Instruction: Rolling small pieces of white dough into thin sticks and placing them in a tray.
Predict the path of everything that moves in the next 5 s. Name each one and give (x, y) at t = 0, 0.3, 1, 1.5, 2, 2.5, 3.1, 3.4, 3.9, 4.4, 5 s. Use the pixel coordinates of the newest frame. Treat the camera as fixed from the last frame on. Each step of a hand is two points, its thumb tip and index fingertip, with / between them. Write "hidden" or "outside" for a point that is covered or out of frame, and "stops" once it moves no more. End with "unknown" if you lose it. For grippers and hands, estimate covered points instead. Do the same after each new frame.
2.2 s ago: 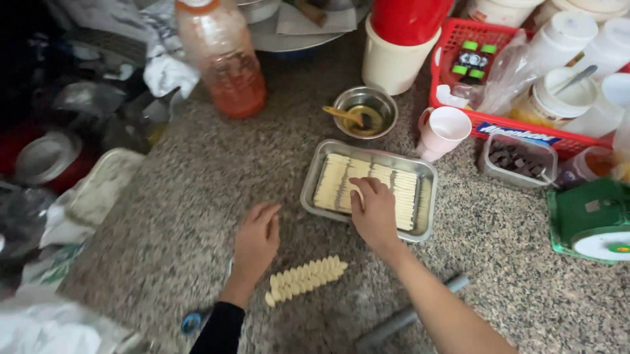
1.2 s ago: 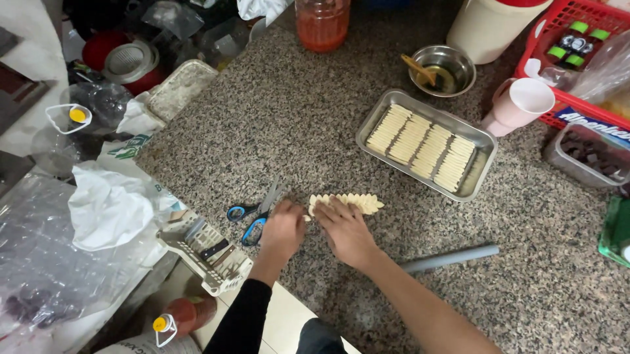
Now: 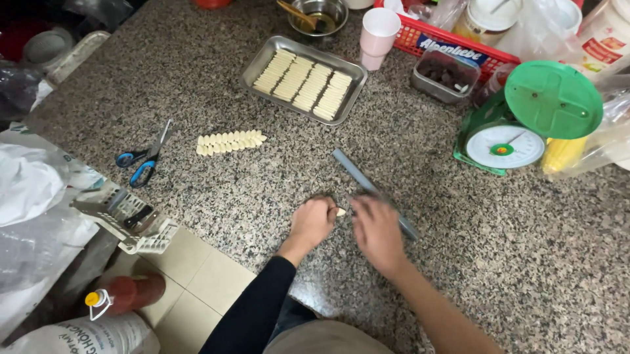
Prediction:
grey rolling pin: (374, 193) (374, 193) (374, 193) (374, 193) (364, 190) (352, 209) (352, 194) (351, 194) (349, 199) (348, 205) (339, 202)
left hand: (335, 210)/(332, 211) (332, 207)/(326, 202) (337, 234)/(335, 209) (336, 232)/(334, 207) (341, 235)/(342, 207) (325, 215)/(327, 193) (330, 185)/(329, 164) (330, 182)/(327, 158) (325, 207)/(327, 188) (329, 197)/(327, 174) (304, 220)/(314, 208)
right hand: (361, 212)/(358, 197) (339, 231)/(338, 208) (344, 230)/(343, 209) (349, 225)/(350, 210) (373, 204)/(377, 190) (356, 214)/(353, 195) (356, 183)/(357, 163) (353, 178)/(365, 155) (357, 208)/(358, 196) (359, 195)/(363, 176) (363, 217)/(369, 195)

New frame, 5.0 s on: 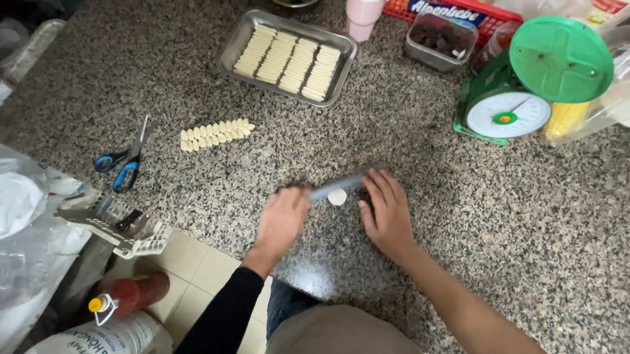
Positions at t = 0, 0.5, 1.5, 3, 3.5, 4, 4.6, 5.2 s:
grey rolling pin: (334, 187) (298, 169) stops
left hand: (300, 208)/(309, 194) (329, 225)/(334, 201) (333, 212)/(329, 190) (335, 216)/(330, 197) (335, 219)/(330, 200) (331, 228)/(330, 204) (333, 217)/(330, 204) (337, 211)/(339, 197)
right hand: (361, 200)/(365, 177) (346, 226)/(342, 204) (342, 214)/(340, 194) (343, 221)/(341, 200) (343, 222)/(343, 201) (342, 228)/(343, 204) (346, 219)/(345, 200) (360, 213)/(354, 196)

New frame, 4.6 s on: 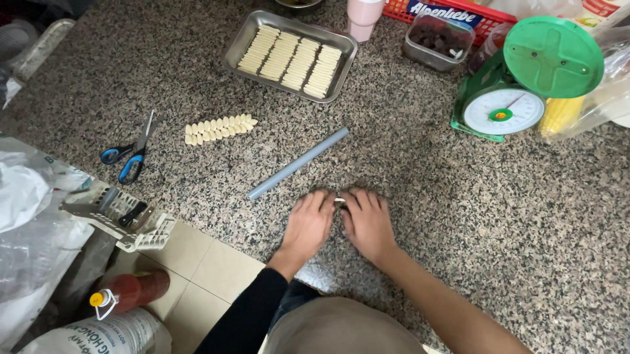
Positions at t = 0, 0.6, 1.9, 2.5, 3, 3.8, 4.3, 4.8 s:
small white dough piece: (339, 200) (345, 196) (349, 196) (348, 190) stops
left hand: (332, 211)/(329, 199) (336, 205)/(339, 191) (350, 219)/(341, 192) (344, 205)/(339, 179) (347, 212)/(341, 187) (340, 205)/(337, 179) (340, 209)/(336, 184) (337, 191)/(336, 188)
right hand: (345, 213)/(344, 194) (359, 206)/(353, 190) (350, 224)/(353, 195) (356, 209)/(359, 181) (350, 219)/(353, 191) (355, 210)/(358, 183) (357, 211)/(359, 187) (363, 197)/(364, 190)

